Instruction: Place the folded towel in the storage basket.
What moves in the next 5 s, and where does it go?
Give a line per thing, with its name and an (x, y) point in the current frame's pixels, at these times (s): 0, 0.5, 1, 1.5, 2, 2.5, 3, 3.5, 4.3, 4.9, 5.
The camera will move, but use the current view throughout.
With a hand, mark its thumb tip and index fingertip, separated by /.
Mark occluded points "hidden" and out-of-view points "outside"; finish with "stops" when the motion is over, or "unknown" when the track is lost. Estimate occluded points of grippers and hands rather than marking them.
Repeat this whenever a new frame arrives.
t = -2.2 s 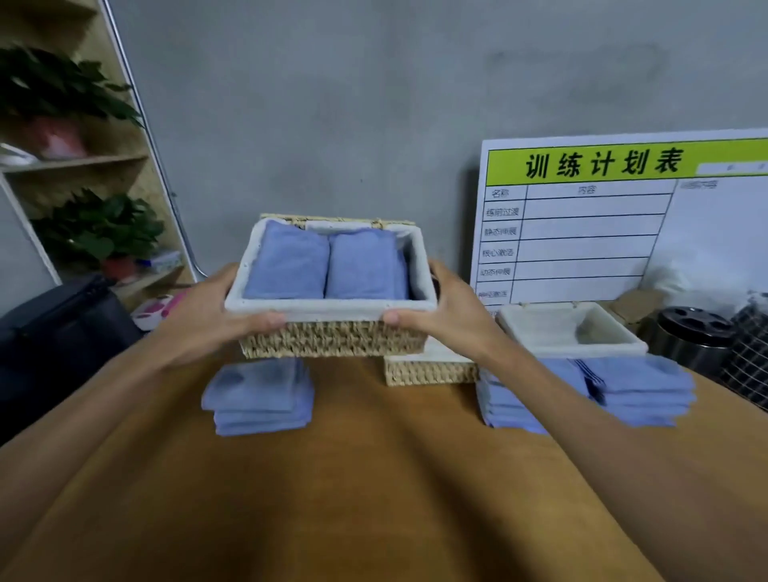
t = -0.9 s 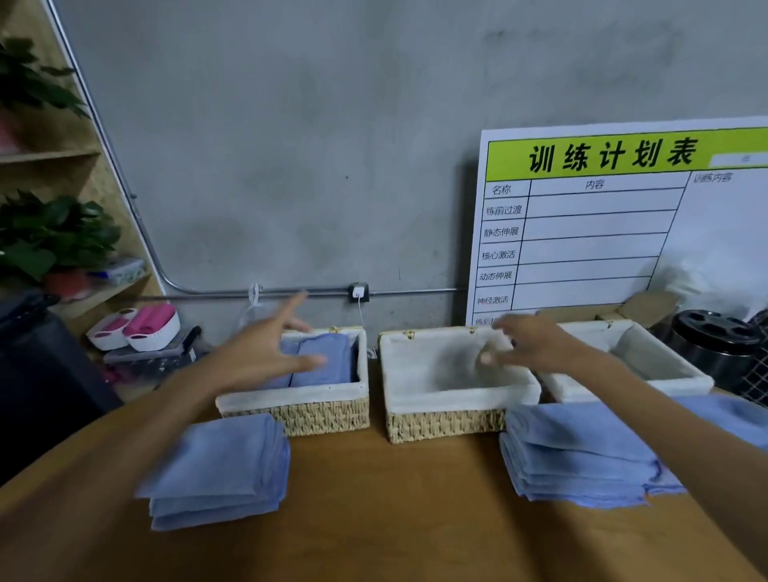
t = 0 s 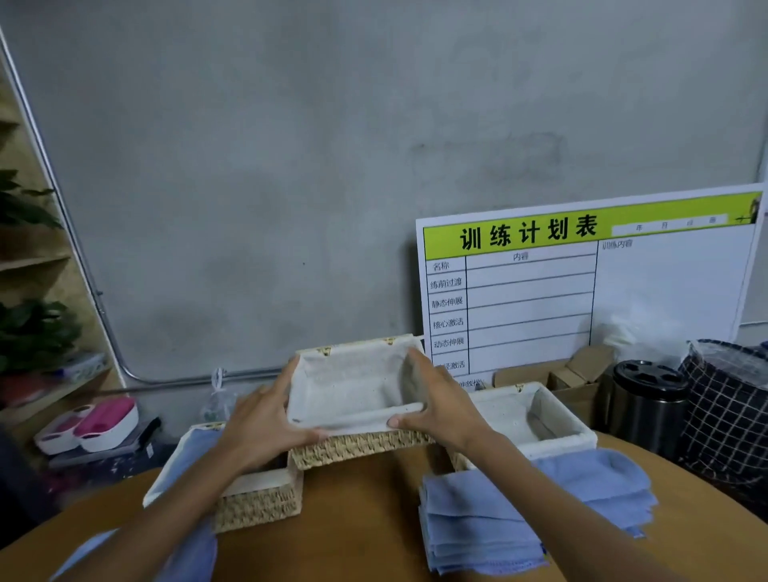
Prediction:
wicker basket with white liner: (358, 402) (353, 519) outside outside outside outside stops
folded blue towel: (478, 502) (478, 502) (478, 502) (478, 502) (478, 502) (478, 502) (479, 495) (496, 495) outside outside outside
left hand: (334, 437)/(299, 347) outside/(237, 423) outside outside outside (272, 566)/(271, 569) (468, 485)/(459, 476) (494, 499)/(478, 458) outside outside outside
right hand: (384, 427)/(405, 356) outside/(441, 432) outside outside outside outside/(521, 580) outside/(505, 572) (536, 578)/(522, 539) outside outside outside

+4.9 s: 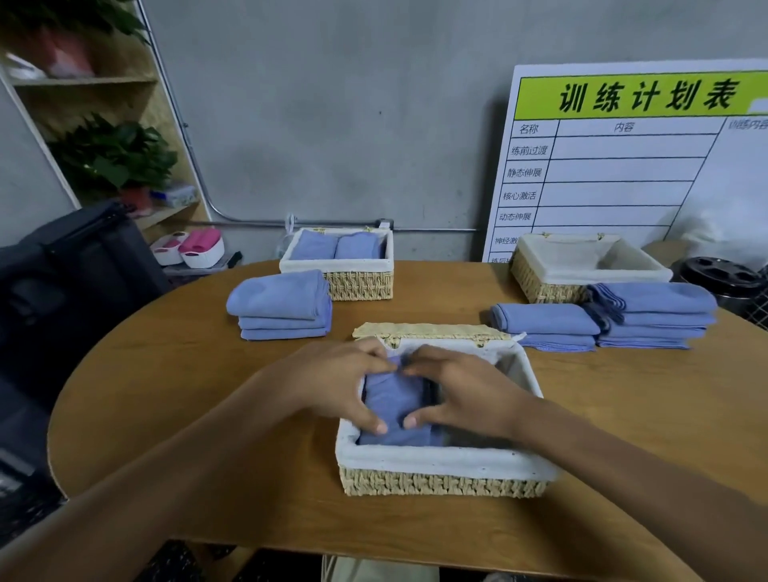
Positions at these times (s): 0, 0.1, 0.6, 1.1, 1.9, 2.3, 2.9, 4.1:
folded blue towel: (545, 325) (545, 325) (545, 325) (545, 325) (552, 323) (564, 255) (457, 384) (465, 403)
left hand: (390, 427)/(398, 366) (393, 438)/(397, 372) (393, 441)/(396, 380) (465, 289)/(452, 296) (549, 314)/(536, 305) (565, 241)/(538, 225) (449, 393)/(444, 355) (460, 433)/(461, 368)
right hand: (401, 422)/(397, 371) (403, 429)/(399, 373) (408, 435)/(401, 380) (580, 333)/(569, 320) (572, 344)/(561, 351) (590, 247)/(589, 260) (461, 375)/(475, 354) (487, 438)/(495, 398)

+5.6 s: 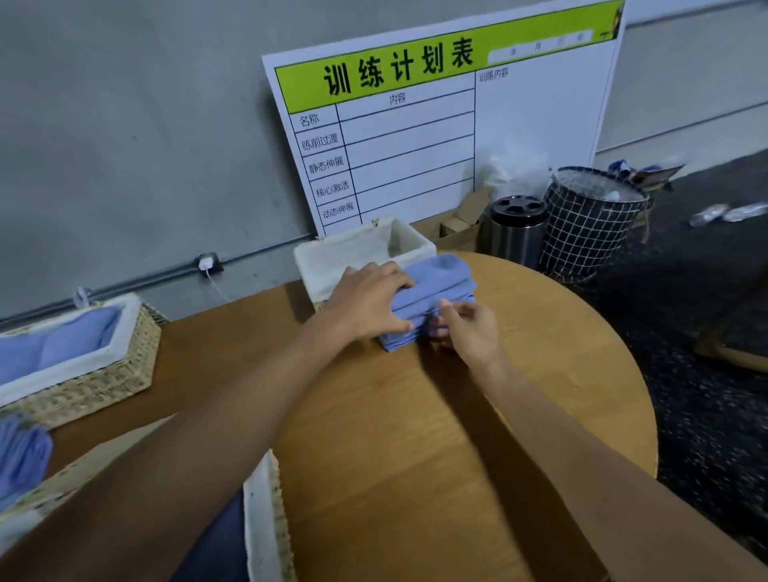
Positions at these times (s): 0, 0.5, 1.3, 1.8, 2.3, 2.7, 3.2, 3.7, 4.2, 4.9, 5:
folded blue towel: (430, 283) (434, 280) (421, 286) (348, 273) (42, 471) outside outside outside outside outside outside
left hand: (414, 321)/(411, 285) (417, 308)/(416, 292) (414, 275)/(407, 273) (345, 263)/(326, 246) (1, 489)/outside outside outside/(8, 556) outside/(39, 533) outside/(62, 533) (19, 503)/(21, 520) (129, 410)/(141, 421)
right hand: (442, 302)/(436, 318) (436, 277)/(437, 297) (433, 288)/(446, 293) (362, 271)/(379, 281) (5, 475)/(82, 441) outside/(50, 530) outside/(67, 539) outside/(35, 535) outside/(61, 526) (138, 498)/(167, 434) (245, 409)/(259, 371)

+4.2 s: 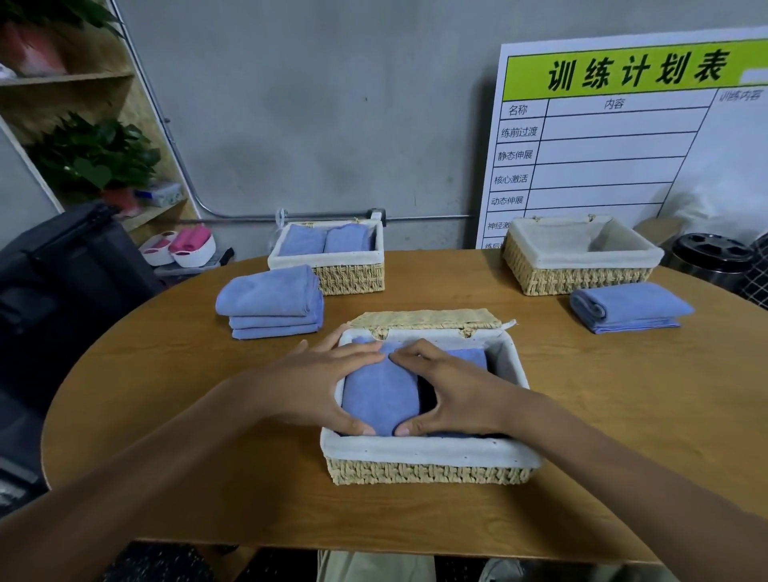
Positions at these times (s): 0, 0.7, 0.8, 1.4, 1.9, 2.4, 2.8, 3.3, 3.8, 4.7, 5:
wicker basket with white liner: (426, 408) (426, 408) (426, 408) (426, 408) (426, 408) (426, 408) (426, 408) (426, 408) (426, 408) (429, 405) (459, 368)
folded blue towel: (382, 392) (380, 386) (380, 386) (380, 386) (380, 386) (380, 386) (380, 386) (380, 386) (380, 386) (390, 388) (423, 350)
folded blue towel: (630, 307) (630, 307) (630, 307) (649, 302) (646, 324) (575, 286) (470, 368) (462, 383) (465, 386) (482, 398) (505, 351)
left hand: (373, 435)/(388, 352) (403, 318)/(389, 330) (468, 288)/(465, 299) (599, 305)/(589, 302) (643, 329)/(612, 322) (572, 302)/(568, 269) (456, 373)/(452, 347) (458, 399)/(454, 365) (452, 418)/(445, 347) (410, 481)/(365, 348) (442, 417)/(380, 316)
right hand: (395, 429)/(388, 347) (476, 342)/(472, 315) (533, 318)/(528, 299) (632, 325)/(623, 321) (652, 332)/(661, 355) (593, 276)/(586, 262) (476, 348)/(493, 286) (477, 368)/(473, 343) (471, 416)/(466, 344) (497, 487)/(528, 356) (517, 414)/(535, 340)

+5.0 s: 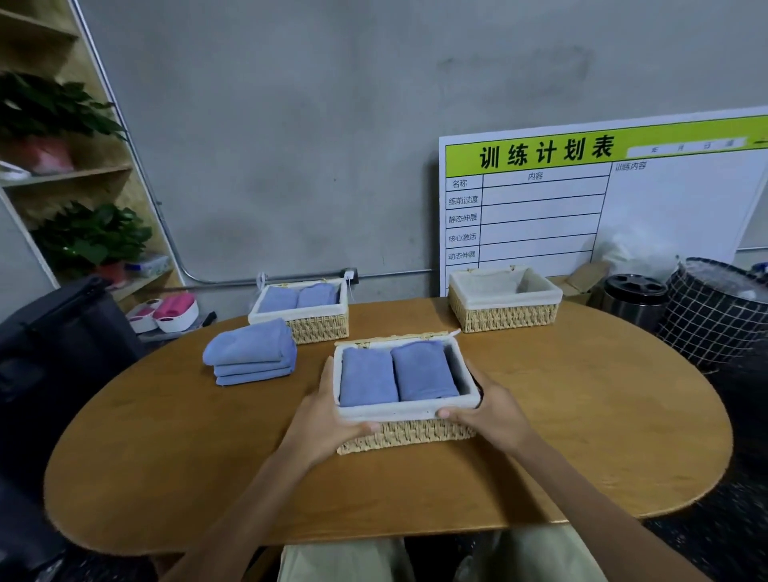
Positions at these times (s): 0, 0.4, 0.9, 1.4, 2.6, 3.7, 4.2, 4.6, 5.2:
wicker basket with white liner: (401, 391) (409, 347) (403, 315) (400, 305) stops
wicker basket with white liner: (503, 299) (503, 299) (503, 299) (503, 299) (503, 299) (503, 299) (516, 310) (530, 346) (501, 388)
folded blue towel: (367, 376) (380, 332) (380, 304) (378, 295) stops
folded blue towel: (424, 370) (428, 331) (420, 302) (416, 293) stops
left hand: (383, 427)/(335, 352) (393, 369)/(365, 335) (388, 331)/(368, 317) (387, 319)/(366, 307) (386, 319)/(360, 311) (499, 326)/(454, 308) (502, 340)/(464, 324) (498, 374)/(470, 371) (466, 426)/(430, 423)
right hand: (437, 418)/(450, 361) (438, 359)/(449, 337) (428, 321)/(439, 304) (424, 309)/(435, 294) (426, 311)/(442, 301) (546, 318)/(576, 302) (552, 332)/(564, 315) (576, 380)/(591, 366) (557, 428)/(572, 423)

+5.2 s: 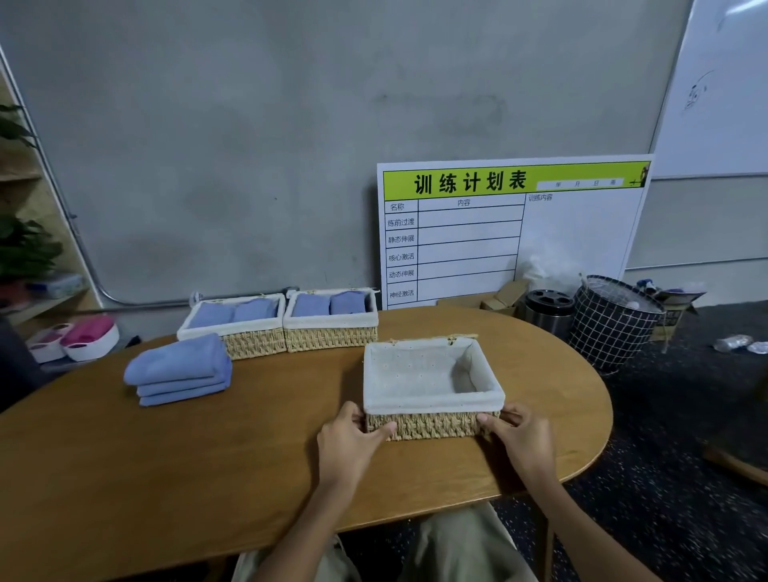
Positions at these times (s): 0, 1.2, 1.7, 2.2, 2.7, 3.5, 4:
wicker basket with white liner: (430, 388) (343, 409) stops
folded blue towel: (176, 361) (176, 361) (178, 363) (174, 366) (173, 373) (273, 321) (304, 391)
left hand: (397, 423)/(364, 424) (304, 462)/(264, 464) (171, 365)/(181, 387) (191, 361)/(184, 376) (176, 370)/(152, 376) (266, 324)/(259, 308) (298, 379)/(299, 365)
right hand: (476, 419)/(489, 413) (398, 438)/(411, 430) (393, 327)/(391, 340) (393, 336)/(385, 348) (388, 322)/(383, 333) (327, 297)/(325, 294) (309, 371)/(325, 330)

